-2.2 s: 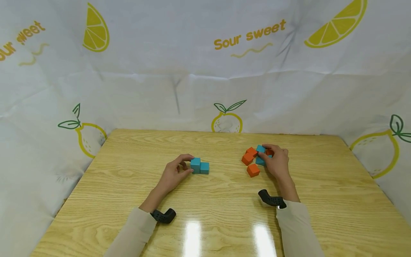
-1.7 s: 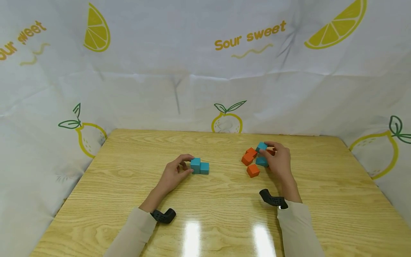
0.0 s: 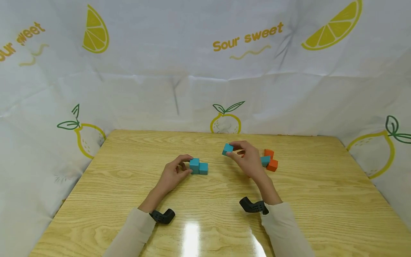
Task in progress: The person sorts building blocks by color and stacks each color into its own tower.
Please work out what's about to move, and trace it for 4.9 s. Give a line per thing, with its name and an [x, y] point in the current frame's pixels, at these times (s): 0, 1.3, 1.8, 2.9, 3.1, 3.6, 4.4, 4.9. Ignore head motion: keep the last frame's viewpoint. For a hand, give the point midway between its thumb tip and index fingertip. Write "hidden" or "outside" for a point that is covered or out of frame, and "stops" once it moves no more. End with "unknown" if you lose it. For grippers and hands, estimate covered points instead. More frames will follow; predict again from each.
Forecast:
blue cube block: [227, 150] [210, 159] [205, 163] stops
right hand: [233, 149] [215, 160] [210, 164] [208, 163] [210, 160] [220, 155] [247, 155] [264, 154]

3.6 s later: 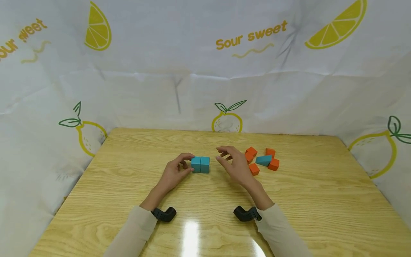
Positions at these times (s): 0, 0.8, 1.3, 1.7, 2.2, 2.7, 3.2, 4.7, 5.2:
blue triangular block: [265, 161] [265, 161] [265, 161] [265, 160] [265, 160] [264, 159] [264, 154] [244, 152] [233, 151]
right hand: [222, 154] [249, 155] [265, 154] [269, 156] [270, 159] [271, 160] [271, 154] [250, 153] [239, 153]

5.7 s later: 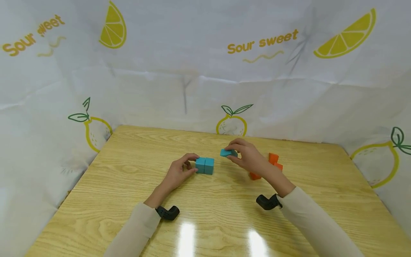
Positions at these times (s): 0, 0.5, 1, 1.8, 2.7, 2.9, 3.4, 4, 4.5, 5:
blue triangular block: [228, 153] [218, 155] [207, 160] stops
left hand: [202, 164] [202, 163] [201, 163] [201, 162] [202, 162] [201, 162] [201, 162] [200, 157] [239, 172] [254, 174]
right hand: [232, 155] [221, 157] [210, 163] [205, 162] [205, 160] [205, 160] [210, 158] [235, 157] [258, 161] [269, 168]

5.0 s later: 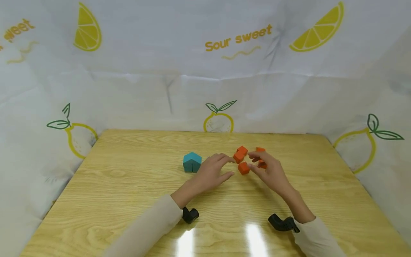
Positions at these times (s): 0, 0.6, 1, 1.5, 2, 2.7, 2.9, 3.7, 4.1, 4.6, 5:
orange cube block: [243, 168] [244, 168] [244, 167] [243, 168] [235, 170] [227, 174] stops
left hand: [240, 169] [246, 168] [248, 169] [246, 169] [239, 170] [230, 174] stops
right hand: [254, 162] [253, 167] [253, 168] [250, 169] [243, 172] [235, 176] [234, 177] [234, 179] [234, 178] [246, 168] [266, 158]

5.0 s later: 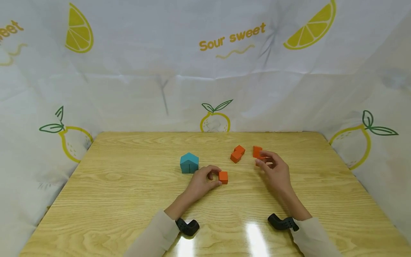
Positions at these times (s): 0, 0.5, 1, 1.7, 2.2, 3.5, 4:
orange cube block: [261, 161] [261, 161] [261, 161] [260, 160] [256, 163] [234, 175] [233, 176]
right hand: [263, 157] [268, 158] [268, 161] [268, 161] [263, 163] [241, 176] [239, 176]

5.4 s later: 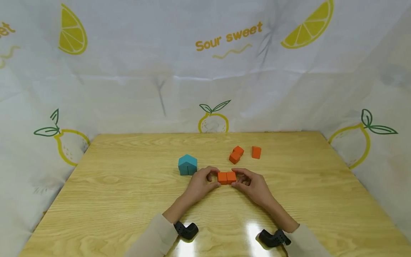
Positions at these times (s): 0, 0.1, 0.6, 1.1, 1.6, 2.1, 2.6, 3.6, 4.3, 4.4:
orange cube block: [234, 158] [234, 158] [234, 158] [234, 158] [235, 157] [235, 157] [235, 157] [230, 164] [224, 172] [224, 172]
right hand: [237, 178] [237, 178] [246, 165] [242, 158] [241, 157] [241, 159] [242, 158] [238, 164] [232, 172] [231, 172]

